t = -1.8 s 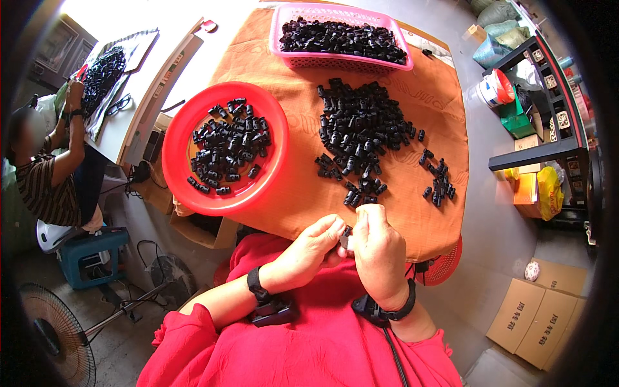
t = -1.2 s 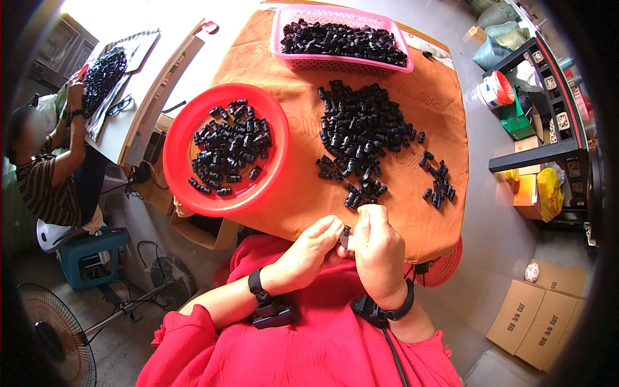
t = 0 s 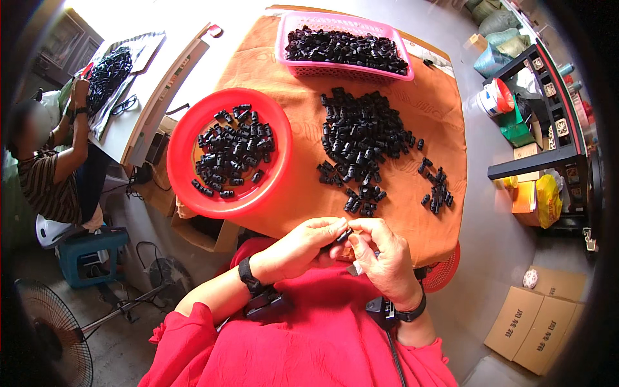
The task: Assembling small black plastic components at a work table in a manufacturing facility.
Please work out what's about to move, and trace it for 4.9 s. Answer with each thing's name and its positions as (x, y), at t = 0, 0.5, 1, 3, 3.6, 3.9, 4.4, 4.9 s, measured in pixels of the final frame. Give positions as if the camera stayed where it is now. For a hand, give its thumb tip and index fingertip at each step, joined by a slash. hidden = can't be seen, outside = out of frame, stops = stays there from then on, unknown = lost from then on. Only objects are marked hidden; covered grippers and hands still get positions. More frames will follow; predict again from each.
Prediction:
small metal blade tool: (356, 269) (353, 265) (352, 267) (389, 227) (384, 224) (384, 223) (382, 223) (395, 248)
small black plastic component: hidden hidden hidden hidden hidden hidden (332, 207) (346, 227)
left hand: (344, 222)/(348, 242) (336, 207)/(352, 222) (336, 206)/(345, 222) (321, 174)/(323, 156) (341, 187)/(345, 165) (338, 198)/(346, 179) (329, 211)/(326, 203) (344, 233)/(338, 224)
right hand: (352, 240)/(355, 230) (351, 238)/(362, 229) (351, 236)/(357, 230) (396, 206)/(394, 209) (392, 203)/(392, 204) (391, 203)/(393, 203) (390, 203)/(393, 204) (393, 216)/(387, 214)

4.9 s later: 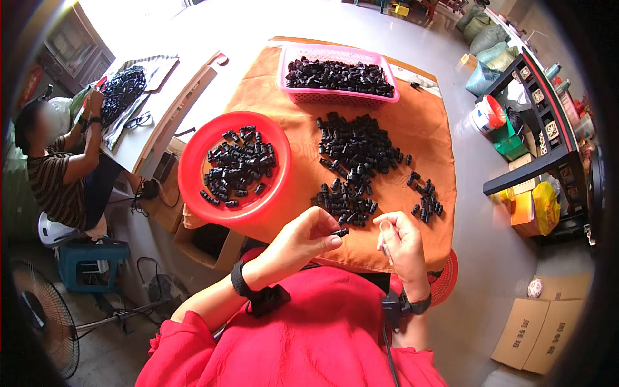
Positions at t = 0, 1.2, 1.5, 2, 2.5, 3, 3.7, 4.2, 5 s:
small metal blade tool: (387, 253) (348, 279) (348, 278) (346, 253) (343, 250) (342, 251) (342, 252) stops
small black plastic component: (339, 233) (342, 244) stops
left hand: (338, 238)/(332, 231) (336, 232)/(347, 242) (338, 231)/(353, 239) (336, 231)/(348, 239) (336, 234)/(348, 237) (338, 233)/(347, 238) (339, 234)/(346, 240) stops
right hand: (382, 222)/(378, 222) (339, 260)/(346, 231) (340, 257)/(348, 230) (358, 230)/(362, 210) (355, 230)/(358, 209) (353, 232)/(355, 213) unknown

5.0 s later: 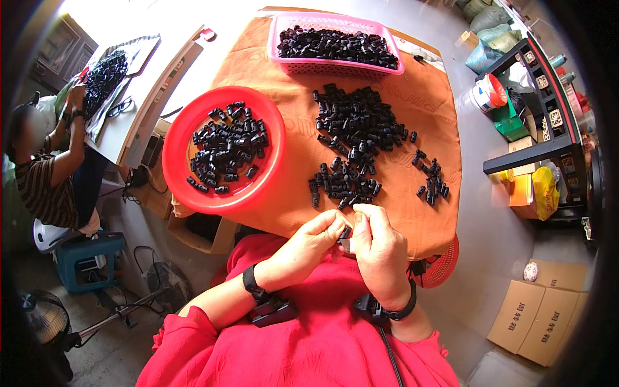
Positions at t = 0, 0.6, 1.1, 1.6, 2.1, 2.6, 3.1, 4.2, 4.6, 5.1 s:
small metal blade tool: (346, 246) (345, 264) (349, 266) (352, 269) (351, 272) (361, 265) (364, 260) (354, 264) stops
left hand: (344, 222)/(347, 232) (338, 214)/(346, 221) (334, 214)/(341, 224) (334, 220)/(350, 226) (336, 223)/(354, 234) (344, 229)/(359, 231) (338, 221)/(347, 223) (337, 222)/(343, 223) (341, 227)/(347, 230) (336, 223)/(342, 229)
right hand: (358, 219)/(359, 209) (341, 241)/(349, 210) (342, 243)/(344, 214) (339, 246)/(342, 215) (337, 248)/(342, 216) (352, 233)/(345, 226) (359, 228)/(358, 218) (347, 244)/(354, 210) stops

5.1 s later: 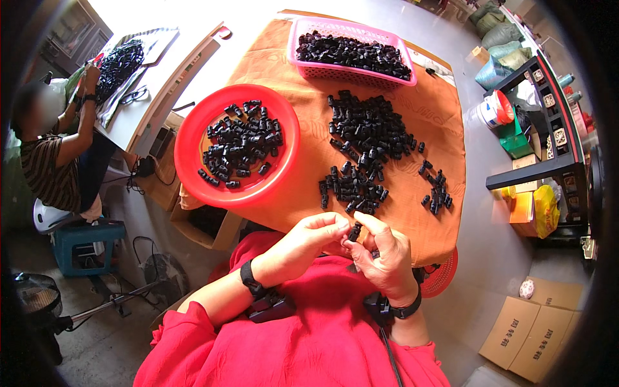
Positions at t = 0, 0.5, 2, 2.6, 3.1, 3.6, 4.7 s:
small metal blade tool: (355, 267) (355, 267) (359, 264) (356, 267) (355, 268) (355, 269) (364, 255)
left hand: (344, 224)/(349, 231) (342, 220)/(348, 229) (345, 227)/(354, 237) (345, 226)/(350, 231) (344, 227)/(350, 235) (343, 224)/(348, 231) (326, 211)/(315, 202)
right hand: (349, 246)/(358, 214) (350, 244)/(358, 219) (363, 231)/(362, 223) (353, 241)/(362, 216) (347, 247)/(362, 219) (348, 244)/(358, 218) (368, 226)/(369, 207)

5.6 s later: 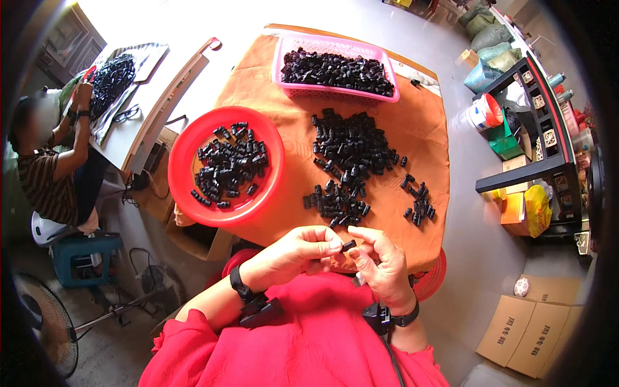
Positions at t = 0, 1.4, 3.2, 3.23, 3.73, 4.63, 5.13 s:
small metal blade tool: (359, 280) (369, 246) (353, 232) (353, 232) (350, 232) (348, 230) (345, 229)
small black plastic component: (348, 246) (357, 223) (354, 222) (354, 222) (352, 223) (350, 222) (347, 221)
left hand: (337, 242)/(339, 248) (355, 213)/(358, 224) (351, 214)/(353, 223) (351, 214)/(353, 222) (347, 212)/(350, 222) (345, 215)/(347, 223) (342, 213)/(343, 223)
right hand: (352, 254)/(351, 231) (366, 216)/(360, 212) (364, 214)/(366, 196) (364, 215)/(365, 196) (362, 216)/(364, 197) stops

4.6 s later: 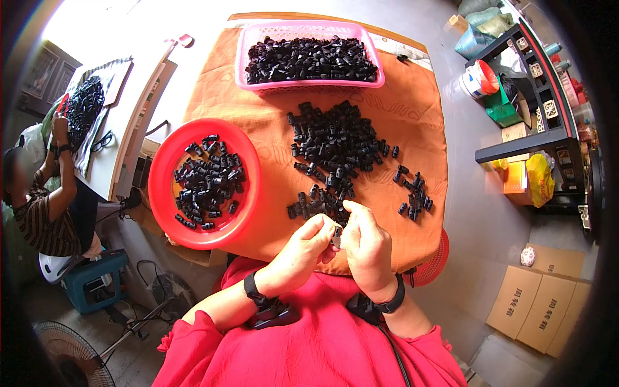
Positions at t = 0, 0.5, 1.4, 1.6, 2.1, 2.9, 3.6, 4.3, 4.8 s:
small metal blade tool: (337, 241) (333, 240) (332, 240) (331, 239) (378, 227) (345, 267) (350, 274) (344, 271) (345, 270)
small black plastic component: (338, 232) (334, 231) (332, 232) (330, 232) (326, 240) (332, 245) (336, 243) (338, 234) (340, 233)
right hand: (348, 226)/(350, 203) (347, 225)/(349, 201) (344, 225)/(349, 199) (343, 225)/(348, 199) (390, 206)/(386, 190) (338, 242)/(341, 235) (346, 245)/(344, 229) (338, 247)/(348, 240) (340, 247)/(347, 219)

